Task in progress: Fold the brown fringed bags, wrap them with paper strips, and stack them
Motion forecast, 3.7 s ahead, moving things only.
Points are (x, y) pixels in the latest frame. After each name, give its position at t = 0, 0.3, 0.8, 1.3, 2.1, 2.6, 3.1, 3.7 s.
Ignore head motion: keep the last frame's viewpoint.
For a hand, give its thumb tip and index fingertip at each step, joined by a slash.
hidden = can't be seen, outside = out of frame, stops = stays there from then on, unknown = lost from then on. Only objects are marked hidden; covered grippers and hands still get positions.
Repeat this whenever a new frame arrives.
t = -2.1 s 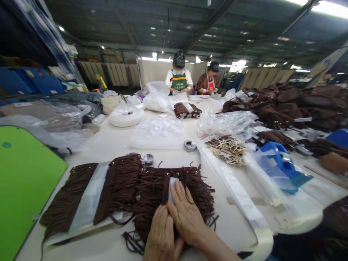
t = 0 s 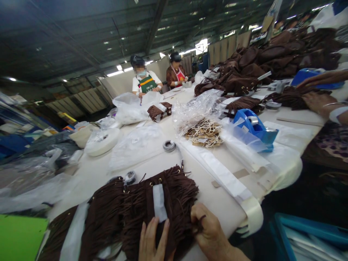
brown fringed bag: (159, 216) (160, 215) (158, 218) (159, 219) (158, 215) (157, 215) (163, 216) (166, 219)
left hand: (165, 237)/(167, 224) (166, 237)/(169, 225) (165, 239)/(167, 225) (165, 239)/(167, 226) (168, 241)/(168, 226) (166, 241)/(167, 225) (179, 249)/(176, 229) outside/(184, 233)
right hand: (199, 230)/(196, 229) (192, 208)/(197, 217) (186, 213)/(194, 215) (193, 207)/(198, 216) (185, 209)/(190, 215) (191, 210)/(195, 210) (192, 218)/(195, 220) (204, 218)/(205, 208)

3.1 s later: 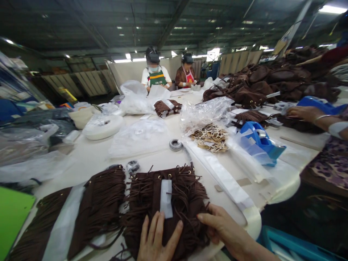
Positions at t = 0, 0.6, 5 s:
brown fringed bag: (166, 210) (167, 214) (154, 210)
left hand: (178, 245)/(179, 224) (188, 259)/(187, 229) (121, 245)/(125, 259)
right hand: (198, 216)/(199, 218) (208, 217)/(208, 208) unknown

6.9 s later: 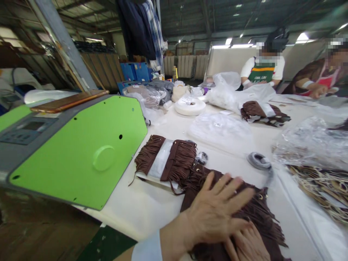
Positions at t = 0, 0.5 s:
left hand: (233, 220)/(230, 190) (194, 181)/(196, 171)
right hand: (223, 236)/(217, 214) (223, 228)/(220, 207)

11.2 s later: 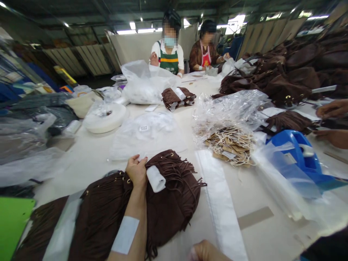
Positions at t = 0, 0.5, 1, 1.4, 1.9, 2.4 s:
brown fringed bag: (166, 199) (167, 194) (170, 184) (169, 174) (171, 179) (170, 185)
long white paper strips: (219, 203) (221, 202) (210, 176) (203, 149) (200, 160) (200, 160)
right hand: outside (231, 242)/(234, 216) (219, 196)/(215, 193) (190, 111)/(191, 113) (211, 147)/(209, 146) (241, 208)/(237, 204)

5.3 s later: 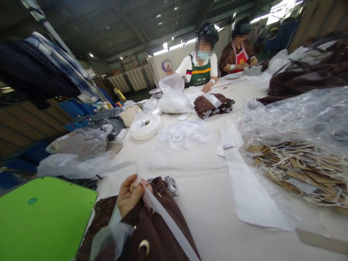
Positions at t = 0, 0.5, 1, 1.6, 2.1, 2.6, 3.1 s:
brown fringed bag: hidden (207, 220) (210, 217) (209, 221) (197, 216) (193, 205) (201, 211)
translucent paper strip: hidden hidden (187, 161) (178, 164) (176, 160) stops

